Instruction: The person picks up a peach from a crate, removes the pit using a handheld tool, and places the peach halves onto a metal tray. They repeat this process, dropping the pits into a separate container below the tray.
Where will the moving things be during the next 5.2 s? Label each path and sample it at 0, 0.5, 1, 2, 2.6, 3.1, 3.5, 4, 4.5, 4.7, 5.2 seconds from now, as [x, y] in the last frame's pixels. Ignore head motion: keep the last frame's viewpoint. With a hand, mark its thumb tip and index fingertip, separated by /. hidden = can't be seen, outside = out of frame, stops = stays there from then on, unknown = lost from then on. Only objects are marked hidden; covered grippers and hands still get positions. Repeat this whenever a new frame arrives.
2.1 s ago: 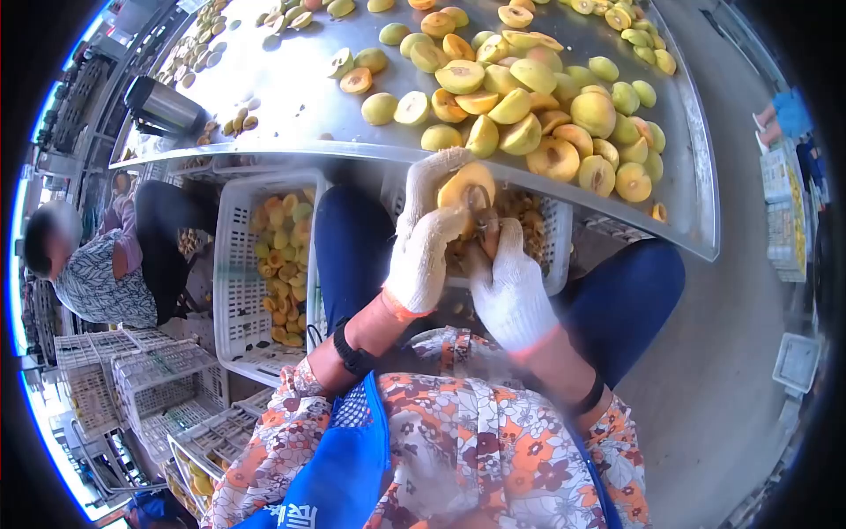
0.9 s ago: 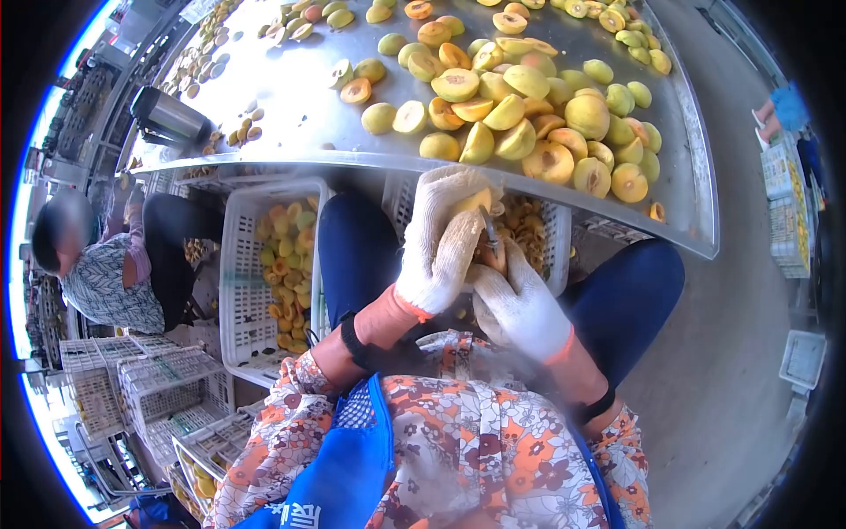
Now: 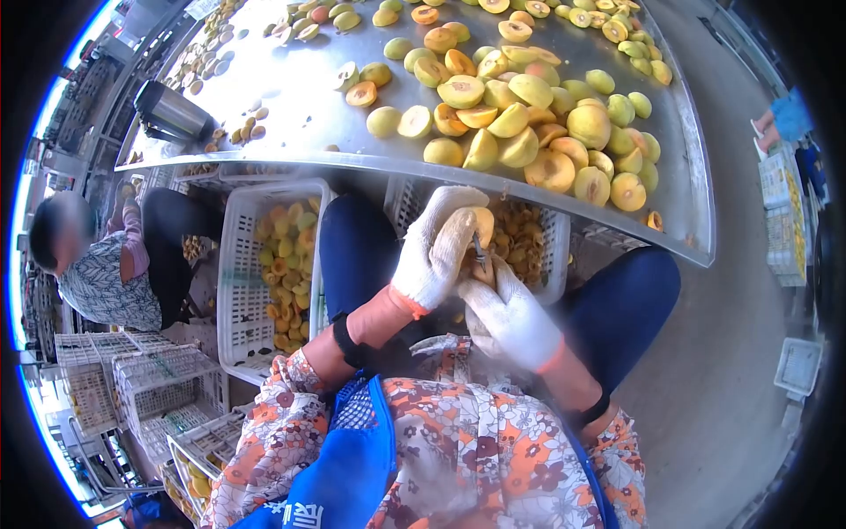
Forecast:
wooden-handled pitting tool: [482, 262] [476, 265] [459, 273] [438, 283] [488, 252] [495, 250] [482, 244] [497, 236] [500, 240] [486, 244] [475, 255]
yellow-orange peach half: [480, 226] [483, 232] [462, 250] [416, 233] hidden hidden hidden hidden hidden hidden hidden
pale yellow peach half: [415, 122] [415, 122] [415, 122] [415, 122] [415, 122] [418, 119] [438, 197] [446, 220] [459, 238] [447, 224] [462, 234]
left hand: [470, 213]/[481, 198] [470, 218]/[491, 205] [461, 242]/[491, 239] [394, 213]/[408, 203] [305, 196]/[301, 187] [427, 125]/[425, 103] [439, 177]/[447, 169] [425, 186]/[454, 187] [451, 206]/[475, 208] [417, 179]/[463, 195] [437, 190]/[475, 214]
right hand: [463, 284]/[463, 273] [475, 277]/[468, 293] [463, 288]/[458, 308] [442, 303]/[426, 301] [482, 272]/[482, 275] [485, 271]/[488, 272] [468, 270]/[478, 263] [481, 257]/[484, 259] [488, 256]/[492, 260] [475, 271]/[491, 257] [470, 281]/[475, 258]

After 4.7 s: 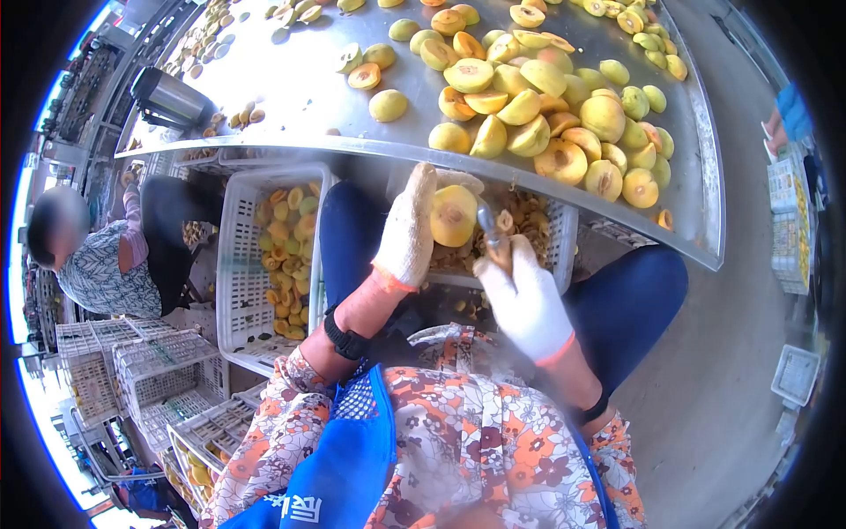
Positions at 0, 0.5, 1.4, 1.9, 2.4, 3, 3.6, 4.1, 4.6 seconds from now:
wooden-handled pitting tool: [493, 238] [481, 248] [490, 248] [488, 253] [492, 255] [482, 249] [491, 251] [491, 219] [487, 239]
pale yellow peach half: [452, 216] [467, 227] [479, 230] [477, 230] [494, 223] [479, 196] hidden hidden hidden
yellow-green peach half: [389, 104] [389, 104] [389, 104] [389, 104] [389, 104] [389, 104] [394, 99] [454, 181] [477, 211]
left hand: [421, 167]/[470, 185] [443, 181]/[482, 206] [480, 185]/[502, 215] [492, 182]/[501, 224] [491, 189]/[499, 204] [464, 160]/[498, 185] [401, 104]/[396, 88] [433, 143]/[466, 150] [468, 199]/[476, 182]
right hand: [480, 267]/[498, 252] [474, 275]/[481, 251] [477, 280]/[488, 256] [474, 274]/[472, 270] [478, 271]/[474, 263] [483, 268]/[475, 282] [482, 274]/[486, 274] [476, 247]/[497, 229] [474, 265]/[492, 249]

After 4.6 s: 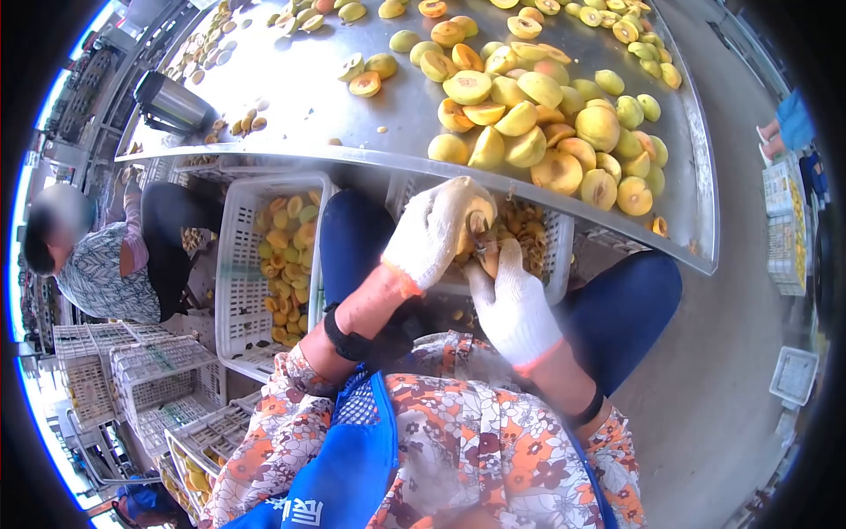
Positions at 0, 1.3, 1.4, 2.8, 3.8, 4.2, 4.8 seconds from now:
wooden-handled pitting tool: [485, 247] [483, 256] [482, 256] [507, 247] [492, 250] stops
orange-fleshed peach half: [453, 115] [453, 115] [453, 115] [452, 175] [480, 228] [490, 227] [482, 228]
left hand: [467, 209]/[475, 192] [486, 199]/[498, 218] [483, 191]/[497, 217] [454, 176]/[467, 153] [476, 199]/[491, 198] [488, 201]/[499, 205] [469, 199]/[491, 201]
right hand: [472, 273]/[490, 257] [478, 276]/[472, 284] [482, 284]/[473, 289] [487, 275]/[500, 256] [482, 280]/[494, 256] [474, 285]/[477, 269] [481, 279]/[497, 255]

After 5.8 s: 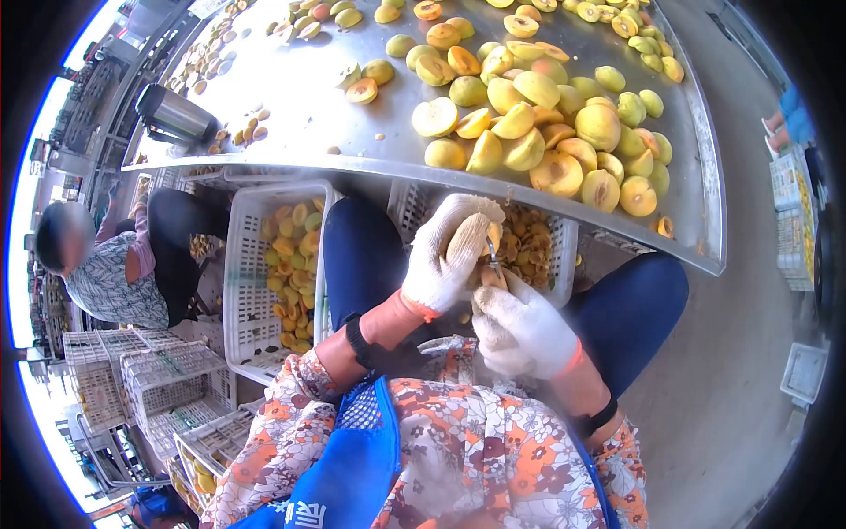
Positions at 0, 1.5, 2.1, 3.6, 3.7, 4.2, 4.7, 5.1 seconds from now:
wooden-handled pitting tool: [492, 268] [494, 265] [493, 257] [495, 277] [494, 277] [496, 267] [508, 260] [496, 267]
large yellow peach half: [435, 116] [435, 108] [442, 220] [493, 238] [491, 240] [491, 235] [476, 241] [486, 233]
left hand: [481, 223]/[494, 217] [438, 122]/[436, 88] [443, 211]/[455, 191] [491, 221]/[491, 217] [487, 220]/[489, 219] [478, 220]/[482, 203] [463, 217]/[477, 209] [477, 223]/[477, 203]
right hand: [482, 291]/[475, 290] [485, 287]/[496, 284] [473, 285]/[487, 270] [478, 301]/[485, 279] [477, 302]/[484, 282] [485, 295]/[499, 273] [497, 290]/[514, 270] [479, 293]/[490, 269]

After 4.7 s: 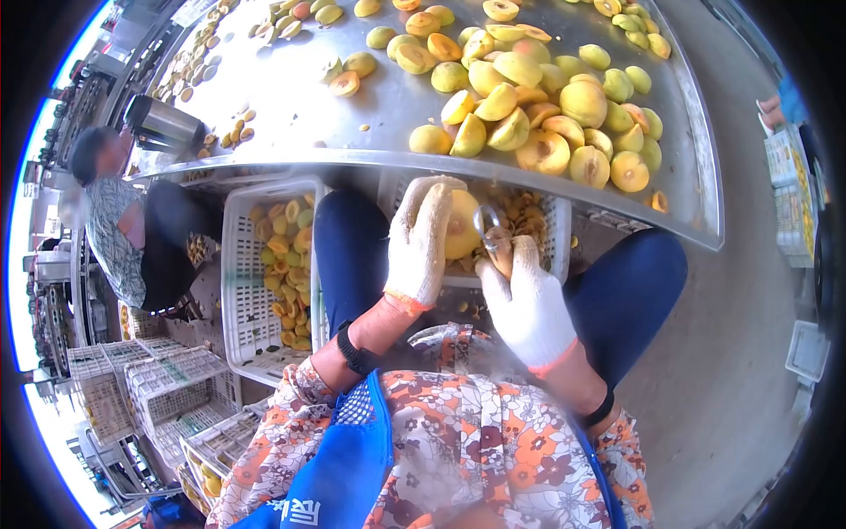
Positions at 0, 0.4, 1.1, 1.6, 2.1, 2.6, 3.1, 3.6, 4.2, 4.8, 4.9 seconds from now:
wooden-handled pitting tool: [496, 241] [485, 249] [480, 255] [487, 248] [492, 254] [485, 256] [476, 260] [480, 258] [463, 245] [478, 251] [479, 255]
large yellow peach half: [460, 222] [468, 213] [471, 228] [471, 213] [480, 208] [484, 220] [467, 219] [474, 221] [466, 222] [312, 196] hidden
left hand: [447, 199]/[461, 191] [459, 204]/[459, 184] [464, 200]/[478, 206] [456, 196]/[459, 183] [470, 216]/[469, 184] [473, 210]/[484, 200] [465, 208]/[473, 193] [476, 212]/[490, 191] [473, 214]/[494, 204] [290, 172]/[306, 167] [301, 173]/[289, 165]
right hand: [486, 272]/[503, 250] [469, 277]/[478, 251] [465, 295]/[467, 277] [477, 266]/[490, 244] [478, 272]/[489, 254] [473, 276]/[464, 266] [466, 276]/[464, 280] [473, 269]/[475, 293] [472, 262]/[463, 287] [473, 278]/[469, 279] [477, 283]/[473, 283]

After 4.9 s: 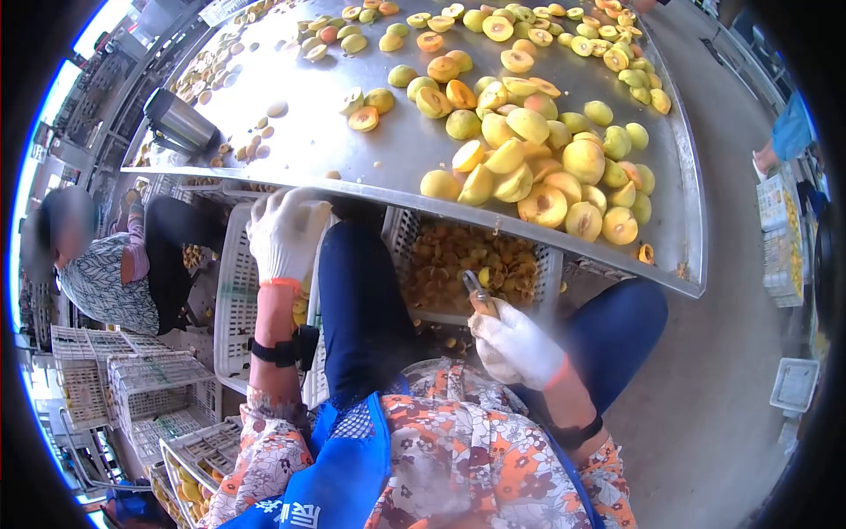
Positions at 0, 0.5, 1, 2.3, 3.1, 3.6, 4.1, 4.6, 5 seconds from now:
wooden-handled pitting tool: [478, 296] [487, 287] [487, 260] [495, 288] [476, 294] [467, 297] [459, 301] [457, 294] [473, 295]
yellow peach half: [440, 185] [440, 166] [463, 241] [479, 252] [478, 261] [471, 269] [462, 279] [459, 266] [357, 241]
left hand: [320, 202]/[309, 192] [443, 163]/[439, 144] [452, 212]/[479, 213] [498, 248]/[500, 248] [470, 236]/[484, 259] [467, 243]/[479, 260] [467, 247]/[478, 275] [462, 244]/[472, 258] [335, 210]/[365, 222]
right hand: [475, 321]/[471, 322] [478, 310]/[480, 310] [471, 289]/[494, 275] [481, 310]/[483, 300] [464, 310]/[464, 310] [460, 316]/[460, 321] [459, 317]/[458, 330] [458, 309]/[453, 321] [467, 316]/[457, 316]

